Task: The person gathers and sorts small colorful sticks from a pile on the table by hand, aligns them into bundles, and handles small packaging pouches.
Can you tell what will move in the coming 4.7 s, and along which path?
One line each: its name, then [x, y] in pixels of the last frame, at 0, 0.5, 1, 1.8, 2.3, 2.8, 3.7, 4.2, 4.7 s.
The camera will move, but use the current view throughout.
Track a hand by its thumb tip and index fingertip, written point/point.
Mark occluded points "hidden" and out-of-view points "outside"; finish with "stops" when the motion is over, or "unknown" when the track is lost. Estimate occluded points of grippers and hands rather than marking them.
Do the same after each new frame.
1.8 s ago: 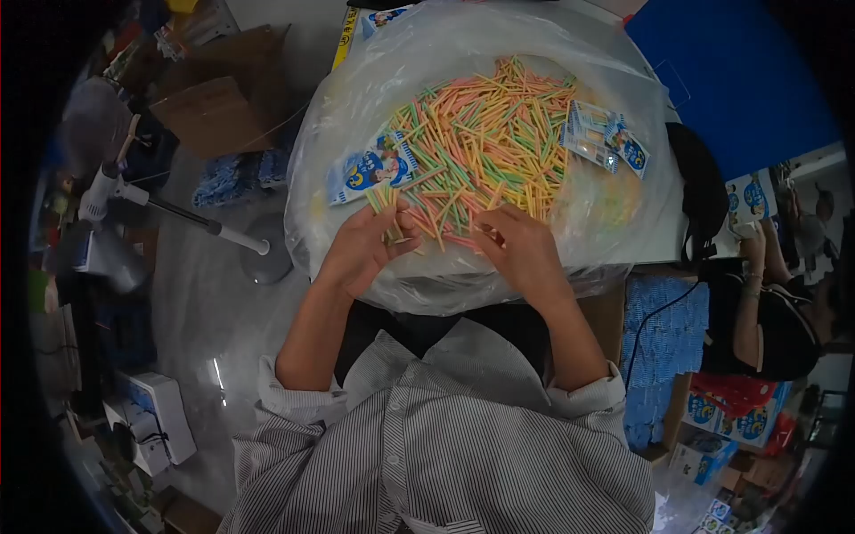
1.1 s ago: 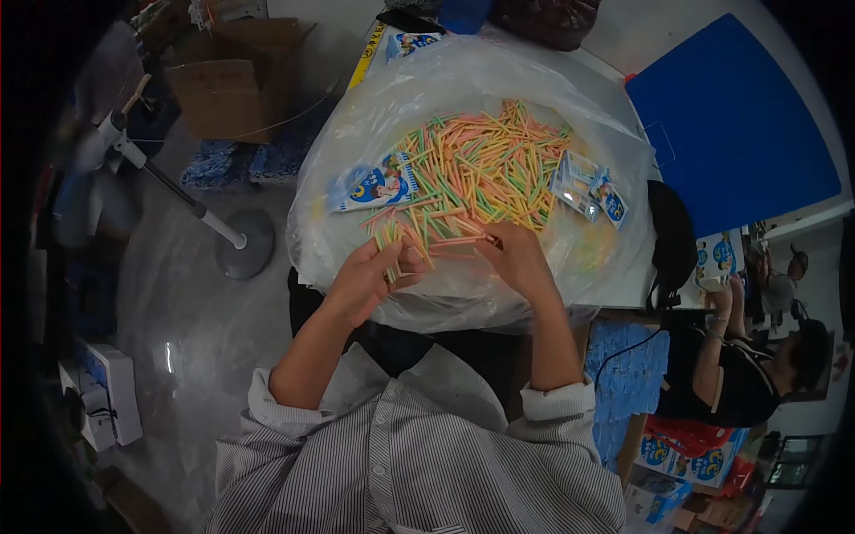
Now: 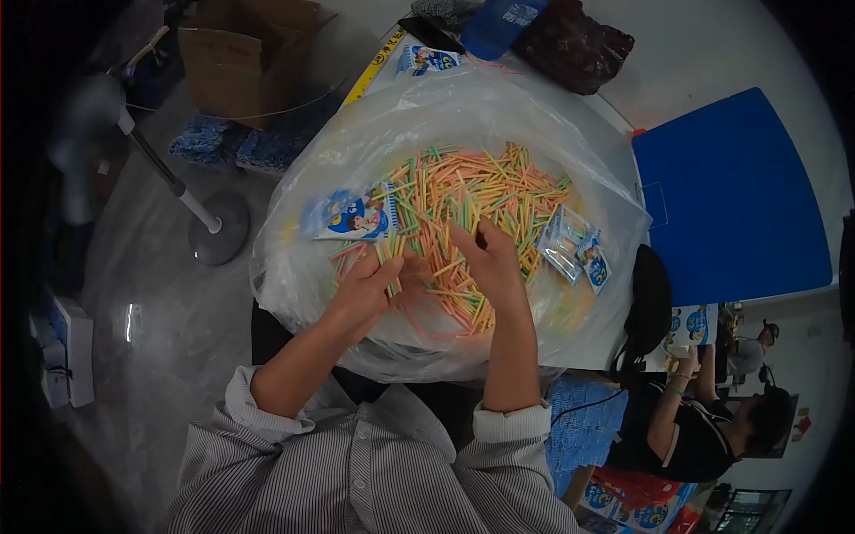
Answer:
bundle of colorful sticks: [391, 262] [411, 242] [408, 230] [422, 236] [414, 226] [415, 234] [412, 244] [416, 292] [406, 278]
left hand: [398, 256]/[416, 252] [418, 232]/[428, 227] [414, 206]/[427, 202] [432, 223]/[443, 223] [416, 206]/[421, 193] [427, 228]/[428, 211] [421, 240]/[433, 231] [427, 298]/[438, 301] [420, 284]/[425, 300]
right hand: [452, 234]/[464, 242] [429, 256]/[430, 232] [493, 237]/[502, 221] [441, 220]/[440, 219] [459, 255]/[460, 233] [471, 247]/[445, 217] [458, 267]/[433, 238] [444, 266]/[411, 267] [432, 274]/[431, 270]

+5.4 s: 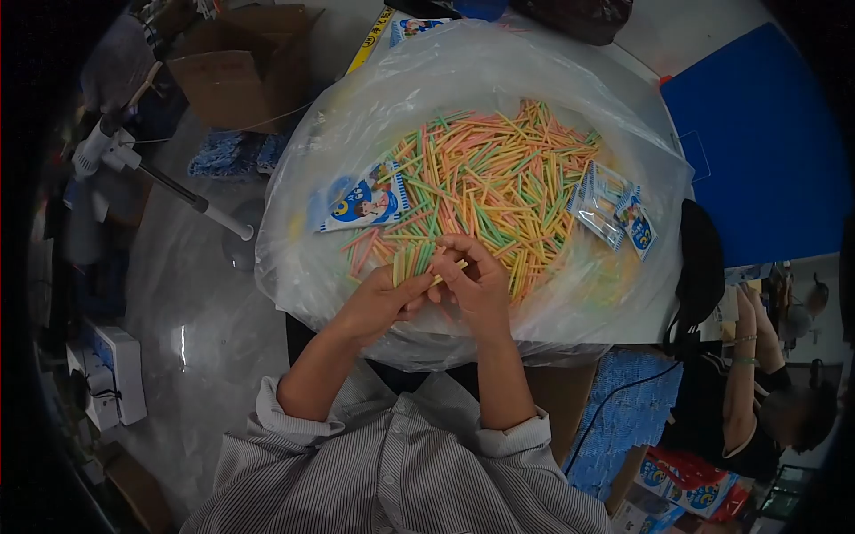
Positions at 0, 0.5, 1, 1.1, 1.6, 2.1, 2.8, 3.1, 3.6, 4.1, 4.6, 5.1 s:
bundle of colorful sticks: [419, 264] [422, 266] [420, 267] [421, 267] [421, 273] [424, 274] [423, 276] [427, 276] [403, 289] [467, 272] [506, 261] [490, 267]
blue and clear printed pouch: [363, 200] [363, 200] [363, 200] [363, 200] [363, 200] [363, 200] [363, 200] [363, 200] [363, 200] [363, 200] [369, 218] [369, 209]
left hand: [425, 272]/[433, 286] [424, 269]/[430, 288] [422, 267]/[432, 283] [419, 267]/[430, 283] [421, 273]/[430, 284] [422, 275]/[429, 286] [422, 277]/[431, 288] [416, 278]/[431, 295] [414, 303]/[425, 314] [422, 300]/[426, 286] [349, 242]/[354, 219] [355, 228]/[349, 220]
right hand: [440, 259]/[440, 246] [440, 259]/[443, 248] [433, 257]/[436, 242] [436, 258]/[435, 239] [439, 257]/[434, 242] [428, 256]/[426, 253] [423, 261]/[418, 248] [411, 264]/[410, 265] [416, 259]/[408, 238] [470, 236]/[445, 234] [486, 250]/[485, 250] [469, 255]/[476, 248]

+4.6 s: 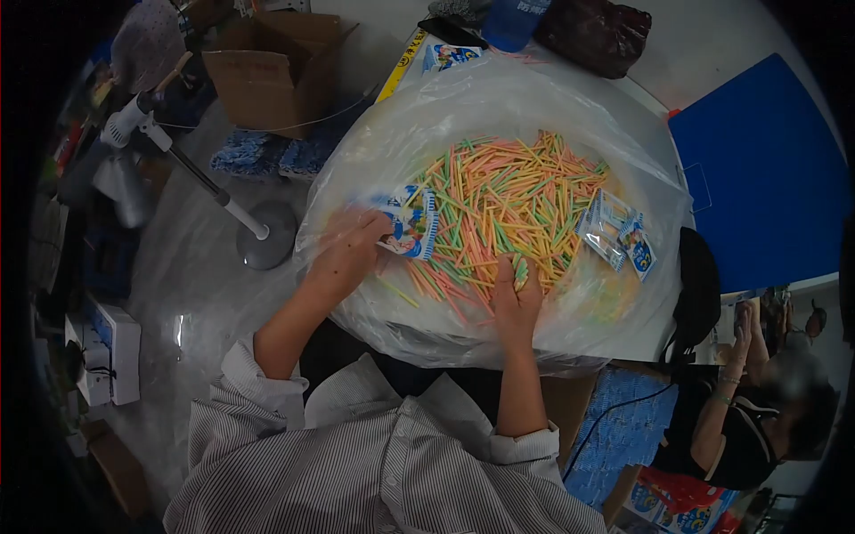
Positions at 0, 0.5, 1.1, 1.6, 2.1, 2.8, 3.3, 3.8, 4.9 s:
bundle of colorful sticks: [521, 271] [506, 276] [529, 285] [470, 320] [484, 287] [463, 284] [452, 273] hidden hidden
blue and clear printed pouch: [401, 223] [403, 214] [441, 277] [466, 257] [444, 263] [442, 258] [444, 266] [457, 272] [624, 232]
left hand: [380, 243]/[388, 222] [390, 230]/[385, 222] [427, 273]/[424, 265] [441, 291]/[420, 246] [425, 293]/[431, 274] [443, 282]/[439, 271] [431, 261]/[427, 266] [425, 257]/[424, 257] [431, 294]/[431, 278]
right hand: [504, 260]/[502, 261] [489, 264]/[494, 258] [494, 276]/[496, 261] [444, 303]/[456, 304] [458, 279]/[472, 271] [453, 302]/[478, 269] [446, 287]/[459, 238] [459, 282]/[465, 267] [657, 227]/[660, 223]

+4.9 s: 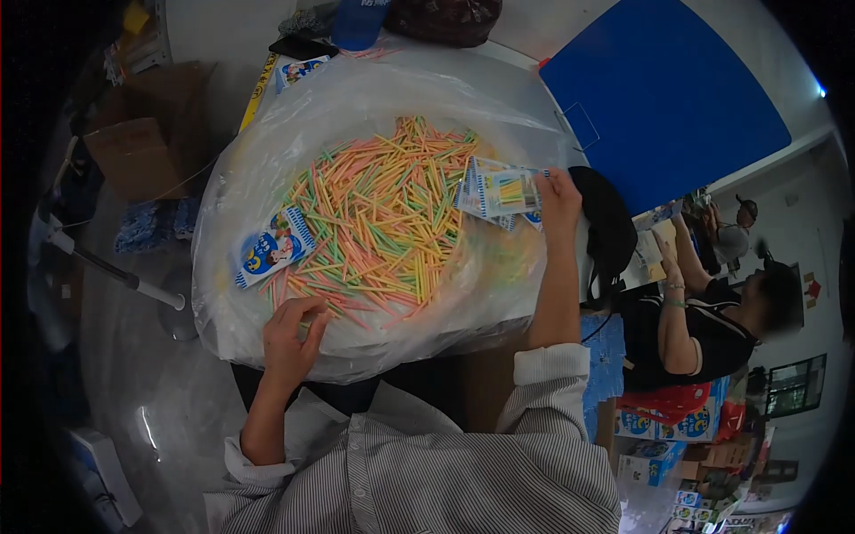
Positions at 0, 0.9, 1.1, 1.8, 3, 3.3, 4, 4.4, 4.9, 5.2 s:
blue and clear printed pouch: [505, 191] [517, 217] stops
bundle of yellow and pink sticks: hidden hidden [423, 272] [386, 231] [363, 241] [347, 239] [341, 241] [326, 230] [291, 243] [291, 271]
left hand: [325, 316]/[319, 301] [327, 317]/[324, 303] [334, 322]/[332, 310] [336, 336]/[335, 325] [336, 267]/[331, 238] [348, 248]/[356, 244] [348, 244]/[355, 255] [340, 224]/[350, 230] [287, 224]/[301, 219] [283, 253]/[294, 242]
right hand: [538, 176]/[540, 172] [434, 330]/[437, 320] [429, 287]/[441, 280] [393, 245]/[395, 224] [365, 214]/[365, 223] [339, 226]/[340, 239] [349, 193]/[332, 195] [351, 187]/[337, 192] [356, 285]/[362, 279] [362, 267]/[366, 252]

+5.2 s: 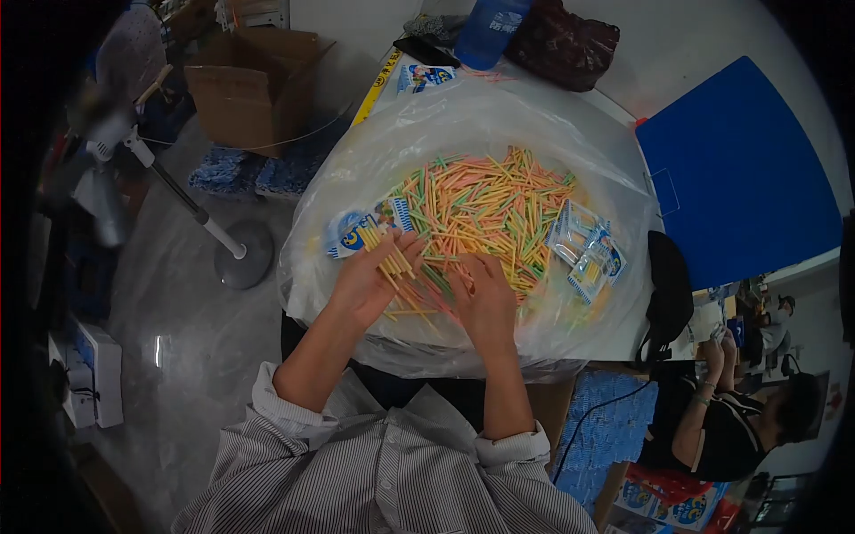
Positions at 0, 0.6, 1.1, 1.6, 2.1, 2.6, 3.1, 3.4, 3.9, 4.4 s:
bundle of yellow and pink sticks: [387, 255] [400, 260] [404, 262] [405, 256] [404, 246] [432, 297] [432, 300] [423, 294] [413, 283] [402, 278]
left hand: [387, 236]/[398, 230] [407, 245]/[420, 240] [406, 240]/[422, 236] [409, 239]/[424, 230] [418, 240]/[429, 231] [443, 305]/[458, 299] [438, 319]/[450, 313] [430, 302]/[444, 308] [423, 287]/[434, 300] [413, 286]/[422, 293]
right hand: [457, 271]/[465, 259] [468, 239]/[461, 237] [427, 265]/[431, 245] [452, 260]/[458, 248] [449, 257]/[429, 241] [447, 266]/[428, 257] [426, 286]/[412, 269] [451, 260]/[437, 243] [430, 272]/[429, 269] [429, 279]/[435, 277]

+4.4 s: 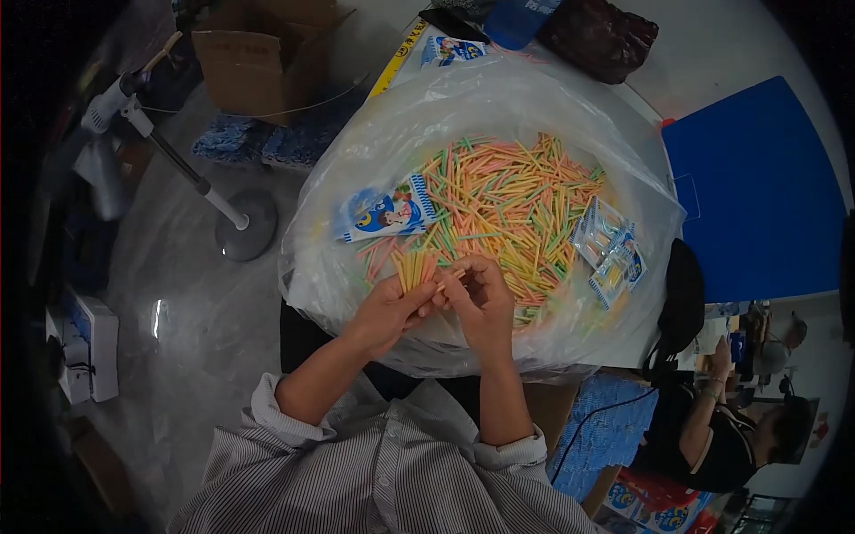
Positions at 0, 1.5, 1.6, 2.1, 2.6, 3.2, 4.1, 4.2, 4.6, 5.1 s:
bundle of yellow and pink sticks: [419, 272] [429, 285] [429, 285] [427, 285] [434, 287] [434, 286] [429, 284] [428, 285] [432, 306] [516, 297]
left hand: [431, 282]/[440, 290] [431, 287]/[438, 299] [432, 288]/[439, 299] [432, 290]/[436, 306] [429, 288]/[434, 303] [431, 290]/[435, 304] [433, 287]/[440, 305] [436, 294]/[441, 310] [429, 318]/[446, 325] [396, 238]/[391, 211]
right hand: [450, 276]/[457, 275] [439, 277]/[443, 256] [441, 272]/[444, 252] [438, 271]/[432, 260] [443, 272]/[440, 259] [437, 273]/[439, 256] [426, 276]/[428, 272] [426, 275]/[427, 267] [425, 306]/[407, 309] [500, 282]/[493, 298]

